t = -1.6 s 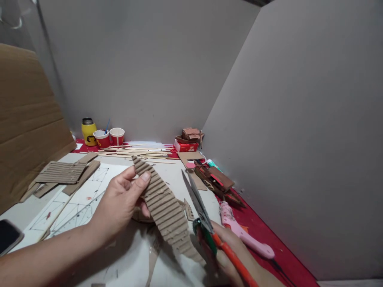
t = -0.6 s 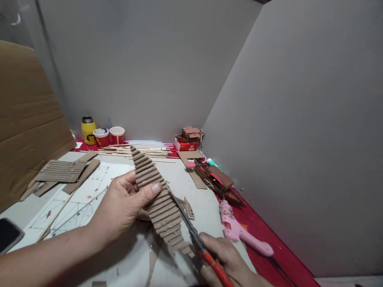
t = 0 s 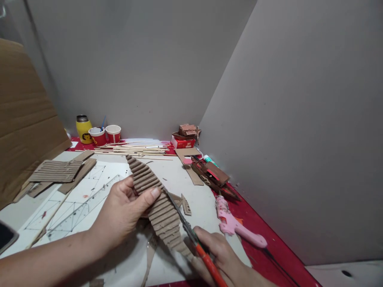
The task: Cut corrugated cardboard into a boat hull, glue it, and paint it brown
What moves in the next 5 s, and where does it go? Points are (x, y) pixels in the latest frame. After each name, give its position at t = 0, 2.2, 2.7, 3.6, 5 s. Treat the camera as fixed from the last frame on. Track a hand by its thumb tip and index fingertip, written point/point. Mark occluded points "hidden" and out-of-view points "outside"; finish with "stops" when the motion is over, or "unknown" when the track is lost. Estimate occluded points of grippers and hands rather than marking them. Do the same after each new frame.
leaf-shaped corrugated cardboard piece: (157, 204) (56, 107) (140, 168) (157, 194) (155, 200)
scissors with green and orange handles: (193, 237) outside stops
cardboard boat hull: (174, 201) hidden (146, 202) (158, 204) (155, 204)
left hand: (166, 188)/(159, 188) (17, 124)/(22, 114) (139, 163)/(133, 161) (136, 203)/(148, 202) (148, 220)/(141, 214)

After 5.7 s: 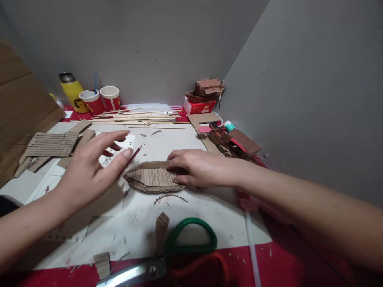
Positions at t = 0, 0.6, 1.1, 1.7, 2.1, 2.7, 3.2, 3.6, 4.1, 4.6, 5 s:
leaf-shaped corrugated cardboard piece: (156, 177) (153, 177) (147, 178) (144, 178) (143, 180) (154, 150) (152, 196) (140, 194) (137, 199) (132, 209) (133, 210)
cardboard boat hull: (156, 180) (154, 180) (149, 181) (147, 180) (146, 180) (154, 155) (154, 206) (141, 203) (139, 207) stops
left hand: (133, 154)/(132, 137) (140, 180)/(137, 166) (139, 179)/(138, 167) (142, 179)/(137, 166) (143, 178)/(139, 167) (121, 155)/(119, 149) (156, 180)/(156, 167) (149, 164)/(155, 156) (143, 161)/(150, 155) (139, 155)/(149, 148) (147, 162)/(152, 147)
right hand: (177, 179)/(168, 174) (166, 182)/(169, 177) (158, 186)/(161, 178) (155, 183)/(146, 176) (150, 182)/(142, 181) (207, 137)/(202, 116) (165, 171)/(161, 172) (163, 160)/(163, 148) (148, 157)/(146, 160) (144, 152)/(140, 153) (150, 151)/(145, 153)

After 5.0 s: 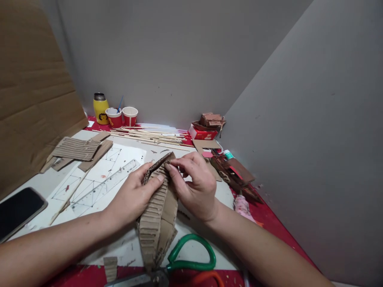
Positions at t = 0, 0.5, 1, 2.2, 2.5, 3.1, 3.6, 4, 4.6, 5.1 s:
leaf-shaped corrugated cardboard piece: (153, 212) (153, 208) (152, 207) (151, 196) (150, 184) (147, 195) (149, 211) (160, 231) stops
scissors with green and orange handles: (160, 277) (160, 277) (160, 277) (160, 277) (160, 277) (168, 283) (221, 233) (201, 214) (201, 225) (198, 222)
cardboard boat hull: (163, 210) (160, 210) (158, 210) (158, 203) (135, 243) stops
left hand: (168, 174)/(170, 163) (165, 173)/(166, 165) (165, 176)/(166, 169) (162, 178)/(163, 166) (163, 166)/(161, 166) (160, 162)/(163, 161) (160, 160)/(164, 163) (178, 180)/(176, 180) (177, 181)/(177, 182) (174, 180)/(175, 183)
right hand: (171, 166)/(167, 167) (167, 169)/(168, 153) (164, 176)/(161, 172) (169, 168)/(168, 171) (184, 171)/(184, 171) (206, 286)/(198, 281) (231, 277)/(214, 229) (204, 251)/(193, 210) (198, 252)/(197, 248) (194, 244)/(201, 250)

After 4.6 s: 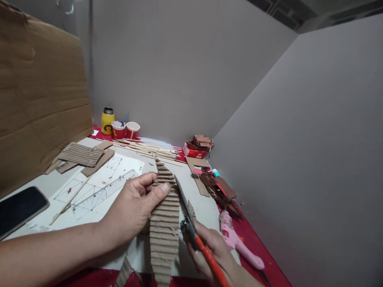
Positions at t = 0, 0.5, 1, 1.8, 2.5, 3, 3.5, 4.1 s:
leaf-shaped corrugated cardboard piece: (165, 223) (164, 224) (164, 230) (169, 235) (139, 211) (153, 207) (153, 200) (149, 207)
scissors with green and orange handles: (191, 228) (189, 226) (191, 226) (195, 236) (193, 198) (194, 195) stops
cardboard boat hull: (146, 228) (146, 228) (146, 228) (146, 228) (146, 228) (146, 228) (146, 228) (158, 203)
left hand: (178, 184)/(176, 187) (175, 184)/(174, 188) (175, 189)/(174, 202) (183, 195)/(182, 208) (166, 182)/(161, 180) (167, 179)/(162, 174) (155, 184)/(153, 182) (148, 189)/(147, 191)
right hand: (189, 253)/(187, 253) (185, 247)/(191, 255) (186, 244)/(192, 249) (190, 252)/(195, 262) (199, 206)/(206, 213) (169, 185)/(167, 177) (162, 181)/(165, 180) (159, 185)/(158, 185)

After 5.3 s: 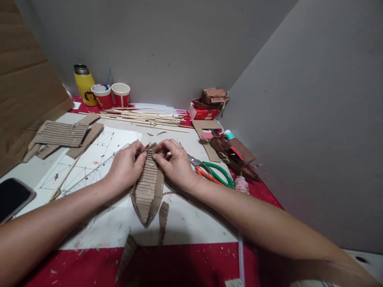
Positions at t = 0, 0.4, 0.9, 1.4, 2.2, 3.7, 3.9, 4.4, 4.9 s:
leaf-shaped corrugated cardboard piece: (147, 184) (145, 186) (141, 192) (144, 179) (154, 172) (153, 170) (152, 172) (152, 170) (155, 166)
cardboard boat hull: (150, 187) (148, 190) (151, 195) (157, 183) (165, 173) (156, 174) (155, 175) (155, 173) (158, 169)
left hand: (147, 153)/(146, 158) (149, 150)/(154, 154) (149, 152)/(150, 158) (158, 157)/(161, 152) (161, 172)/(166, 166) (165, 166)/(166, 166) (163, 162)/(164, 163) (163, 165)/(164, 164) (165, 179)/(164, 174)
right hand: (156, 155)/(156, 154) (153, 154)/(150, 153) (152, 153)/(152, 158) (163, 140)/(166, 149) (168, 135)/(169, 141) (166, 138)/(174, 147) (166, 137)/(173, 146) (161, 147)/(159, 141) (163, 145)/(161, 139)

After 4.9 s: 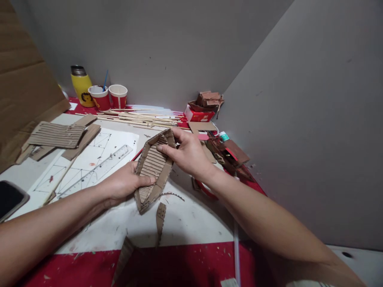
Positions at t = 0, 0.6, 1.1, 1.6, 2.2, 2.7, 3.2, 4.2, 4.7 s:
leaf-shaped corrugated cardboard piece: (152, 167) (160, 157) (164, 147) (152, 151) (143, 164) (144, 166) (160, 171) (167, 173) (156, 197)
cardboard boat hull: (155, 171) (163, 159) (165, 149) (152, 153) (147, 173) (149, 172) (160, 174) (167, 177) (159, 201)
left hand: (162, 180)/(161, 175) (157, 168)/(156, 168) (146, 142)/(142, 138) (136, 143)/(136, 144) (152, 167)/(155, 169) (150, 163)/(153, 165) (147, 155)/(149, 155) (152, 162)/(153, 153) (183, 192)/(187, 174)
right hand: (160, 146)/(158, 141) (177, 138)/(176, 130) (184, 143)/(185, 136) (171, 156)/(172, 142) (153, 177)/(148, 172) (151, 178)/(146, 172) (197, 149)/(191, 132) (187, 176)/(185, 176) (186, 179)/(174, 167)

